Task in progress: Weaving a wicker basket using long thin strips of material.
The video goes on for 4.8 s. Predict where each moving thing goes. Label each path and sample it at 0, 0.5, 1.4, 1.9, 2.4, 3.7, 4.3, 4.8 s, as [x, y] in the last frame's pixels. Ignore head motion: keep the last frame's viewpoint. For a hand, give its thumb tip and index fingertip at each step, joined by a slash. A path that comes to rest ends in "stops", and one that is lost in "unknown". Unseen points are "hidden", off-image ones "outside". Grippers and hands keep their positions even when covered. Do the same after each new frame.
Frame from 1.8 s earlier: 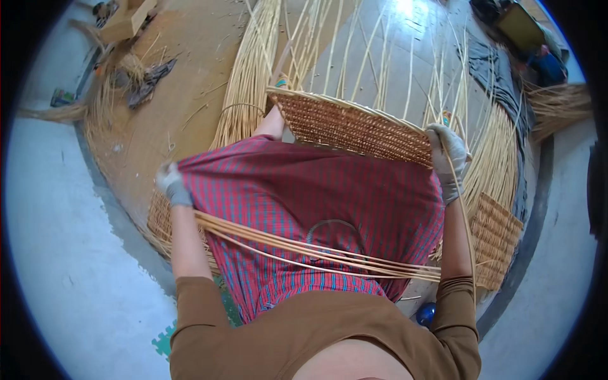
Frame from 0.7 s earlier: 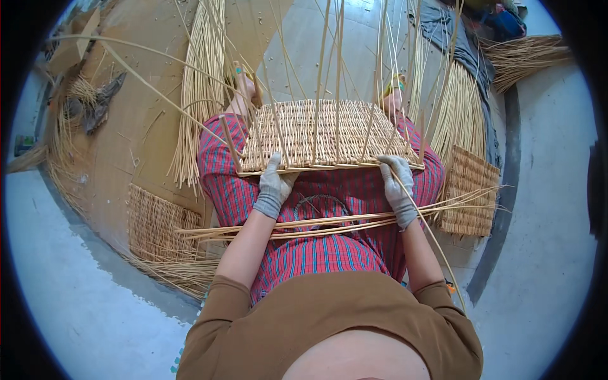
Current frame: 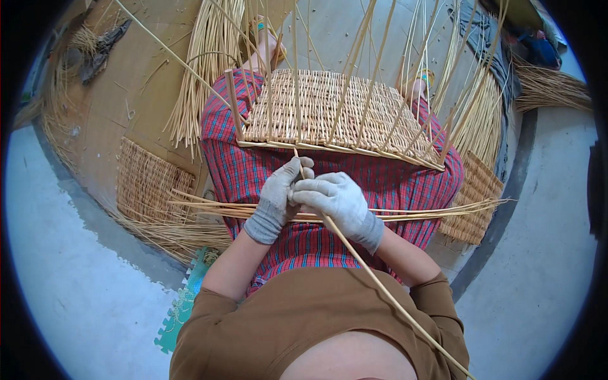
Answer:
woven wicker basket base with upright stakes: [337, 112] [337, 112] [337, 112] [337, 112] [361, 114] [325, 117] [340, 115] [354, 117]
long thin wicker strip: [378, 283] [354, 303] [369, 295] [377, 291] [428, 158] [430, 159] [445, 159] [445, 159]
left hand: [290, 155]/[309, 164] [290, 154]/[294, 171] [287, 151]/[298, 160] [294, 135]/[299, 149] [313, 140]/[321, 110] [309, 103]/[334, 63] [306, 98]/[340, 65] [304, 105]/[338, 81]
right hand: [308, 213]/[295, 198] [285, 223]/[269, 214] [287, 212]/[282, 205] [296, 210]/[291, 196] [393, 145]/[393, 145] [327, 162]/[335, 133] [426, 207]/[423, 196] [418, 209]/[417, 195]

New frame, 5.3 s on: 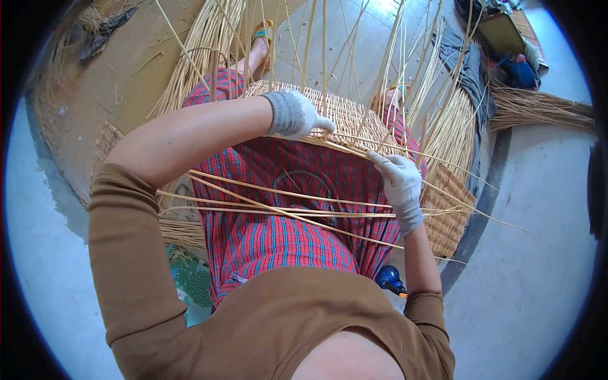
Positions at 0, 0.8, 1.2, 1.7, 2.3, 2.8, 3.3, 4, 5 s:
woven wicker basket base with upright stakes: [337, 116] [338, 118] [338, 118] [318, 117] [320, 117] [320, 116] [343, 115] [330, 119] [323, 121]
long thin wicker strip: [418, 154] [349, 105] [431, 169] hidden hidden hidden hidden hidden hidden
long thin wicker strip: [426, 183] [447, 165] [439, 153] [422, 167] [427, 158] [427, 158] [406, 149] [384, 128] hidden
long thin wicker strip: hidden hidden hidden hidden [315, 162] [401, 191] [416, 171] [403, 187] hidden
left hand: [298, 128]/[331, 129] [312, 136]/[326, 129] [306, 122]/[331, 112] [324, 98]/[356, 87] [317, 99]/[350, 71] [315, 104]/[352, 84] [321, 130]/[355, 134] [332, 153]/[342, 146] [357, 167]/[365, 155]
right hand: [382, 169]/[372, 155] [339, 62]/[349, 23] [356, 149]/[381, 121] [336, 151]/[362, 113] [337, 181]/[321, 161] [424, 212]/[423, 199] [420, 162]/[418, 152] [409, 78]/[428, 42] [366, 50]/[367, 48]

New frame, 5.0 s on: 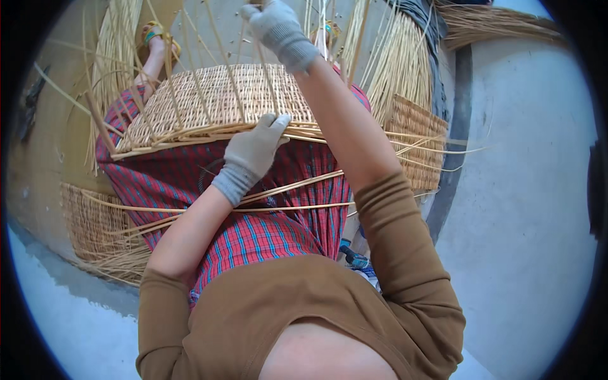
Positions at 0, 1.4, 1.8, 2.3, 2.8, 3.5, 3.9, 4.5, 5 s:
woven wicker basket base with upright stakes: [223, 100] [228, 99] [229, 99] [247, 98] [244, 92] [268, 92] [247, 98] [282, 84] [281, 76]
left hand: [280, 135]/[286, 118] [288, 138]/[290, 109] [302, 129]/[312, 114] [303, 138]/[312, 122] [294, 133]/[314, 90] [327, 118]/[330, 100] [349, 93]/[335, 93] [344, 112]/[335, 100] [340, 117]/[334, 97]
right hand: [238, 5]/[246, 0] outside outside [346, 131]/[319, 151] [322, 54]/[342, 26] [335, 114]/[347, 107] [334, 113]/[344, 101] [358, 119]/[353, 111] [335, 98]/[345, 36]

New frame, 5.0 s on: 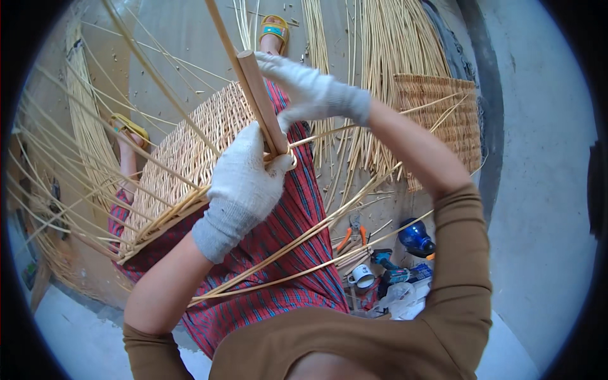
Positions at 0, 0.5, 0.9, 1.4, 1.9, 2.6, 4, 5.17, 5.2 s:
woven wicker basket base with upright stakes: [190, 157] [169, 179] [150, 284] [151, 217] [145, 222] [146, 208] [159, 221] [134, 237] [131, 242]
left hand: [287, 159]/[270, 138] [267, 102]/[253, 101] outside/[184, 361] [143, 252]/[138, 238] [141, 249]/[137, 243] [149, 244]/[142, 245] [150, 236]/[142, 246] [143, 264]/[123, 248] [147, 259]/[131, 242]
right hand: [277, 133]/[245, 53] [280, 100]/[273, 20] [268, 210]/[268, 211] [195, 242]/[173, 224] [69, 220]/[32, 169] [77, 204]/[80, 212] [210, 297]/[192, 251] [80, 219]/[88, 214] [80, 219]/[85, 211]

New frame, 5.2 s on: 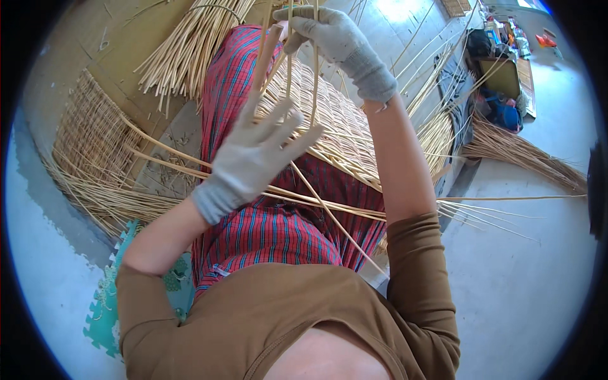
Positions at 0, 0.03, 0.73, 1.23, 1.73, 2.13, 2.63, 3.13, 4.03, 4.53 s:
woven wicker basket base with upright stakes: [323, 119] [323, 119] [327, 118] [335, 123] [321, 123] [328, 121] [332, 126] [342, 126] [337, 125] [331, 121]
left hand: [277, 136]/[299, 107] [285, 138]/[307, 114] [293, 148]/[309, 135] [285, 140]/[302, 137] [287, 138]/[305, 131] [314, 155]/[338, 143] [321, 160]/[336, 145] [318, 161]/[330, 147] [320, 158]/[330, 146] [322, 167]/[338, 146]
right hand: [289, 19]/[275, 25] [290, 20]/[278, 19] [386, 211]/[383, 196] [400, 170]/[395, 180] [408, 115]/[410, 124] [349, 39]/[356, 27] [389, 199]/[389, 195] [377, 192]/[368, 182] [401, 196]/[426, 173] [417, 58]/[414, 42]

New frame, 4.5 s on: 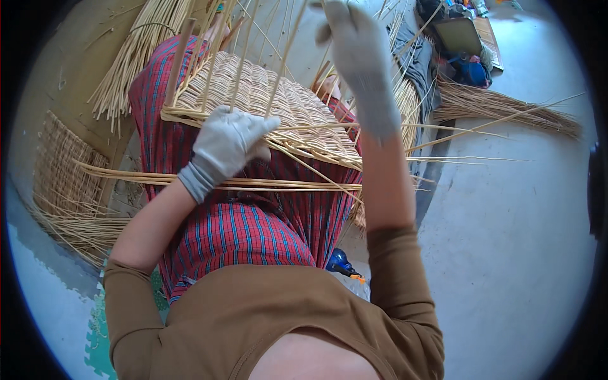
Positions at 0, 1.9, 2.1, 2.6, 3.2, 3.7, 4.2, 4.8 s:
woven wicker basket base with upright stakes: [261, 100] [279, 101] [276, 102] [270, 102] [280, 109] [281, 108] [276, 109] [273, 108]
left hand: [263, 148]/[273, 122] [282, 136]/[296, 128] [275, 135]/[291, 129] [305, 154]/[319, 139] [306, 156]/[314, 146] [308, 152]/[314, 143] [308, 160]/[321, 143] [317, 161]/[336, 150]
right hand: [319, 4]/outside [361, 151]/[374, 133] [409, 132]/[425, 120] [327, 81]/[330, 68] [357, 180]/[377, 161] [390, 146]/[411, 121] [357, 75]/[356, 67] [347, 60]/[341, 56]

